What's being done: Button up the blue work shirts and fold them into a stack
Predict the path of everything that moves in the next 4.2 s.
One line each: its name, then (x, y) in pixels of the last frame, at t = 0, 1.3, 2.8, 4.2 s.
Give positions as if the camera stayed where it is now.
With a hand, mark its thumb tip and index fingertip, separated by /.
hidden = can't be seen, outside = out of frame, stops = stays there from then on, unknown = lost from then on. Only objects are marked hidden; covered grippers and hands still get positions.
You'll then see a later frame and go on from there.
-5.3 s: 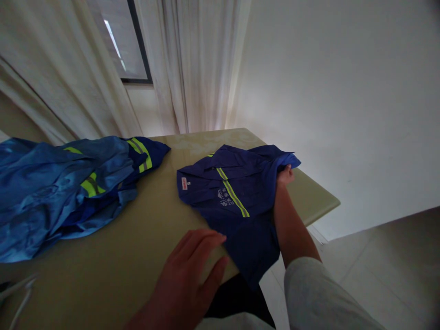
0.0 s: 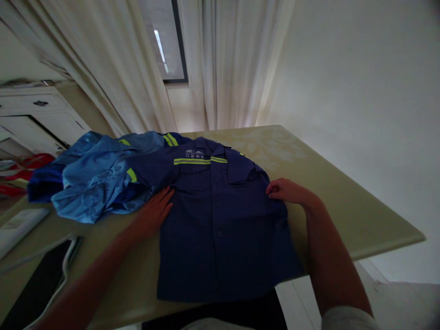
navy work shirt: (220, 215) (217, 214) (217, 214) (221, 204)
left hand: (171, 205)/(174, 191) (159, 213)/(158, 199) (186, 171)/(179, 159) (218, 164)/(217, 169)
right hand: (266, 195)/(267, 194) (292, 152)/(294, 150) (230, 172)/(232, 161) (220, 173)/(221, 174)

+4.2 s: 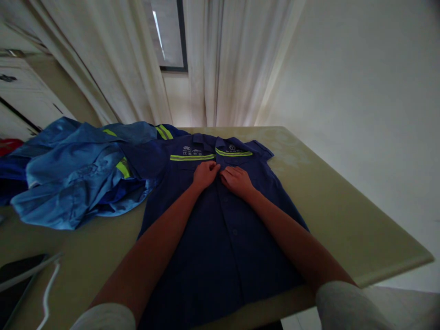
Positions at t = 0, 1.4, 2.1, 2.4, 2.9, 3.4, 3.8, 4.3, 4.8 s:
navy work shirt: (220, 211) (219, 211) (217, 213) (216, 214) (222, 217) (225, 222) stops
left hand: (219, 166)/(217, 172) (230, 176)/(220, 185) (227, 178)/(218, 189) (224, 178)/(218, 185) (230, 193)/(229, 194) (242, 219)/(234, 222) (240, 218)/(231, 223) (247, 227)/(234, 227) (245, 225)/(228, 235)
right hand: (221, 176)/(221, 178) (226, 205)/(227, 201) (223, 197)/(230, 196) (222, 198)/(229, 197) (228, 210)/(231, 208) (242, 253)/(243, 249) (241, 245)/(243, 246) (241, 244)/(249, 244) (242, 251)/(245, 246)

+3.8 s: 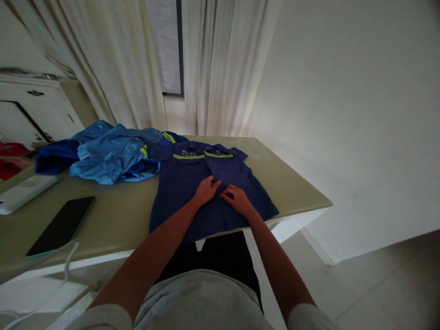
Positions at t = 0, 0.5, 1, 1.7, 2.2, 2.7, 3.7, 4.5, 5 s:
navy work shirt: (210, 186) (210, 187) (209, 187) (209, 187) (209, 187) (209, 188) (208, 188) (207, 195) (208, 197)
left hand: (220, 182)/(215, 185) (223, 183)/(216, 186) (222, 183)/(212, 190) (224, 189)/(226, 188) (225, 197)/(224, 186) (221, 197)/(223, 194) (242, 211)/(247, 197) (253, 239)/(259, 226) (233, 203)/(231, 207)
right hand: (220, 196)/(222, 198) (220, 194)/(225, 196) (221, 197)/(223, 197) (222, 196)/(227, 189) (240, 182)/(237, 180) (234, 180)/(229, 187) (291, 194)/(285, 198) (288, 212)/(284, 201) (267, 204)/(262, 206)

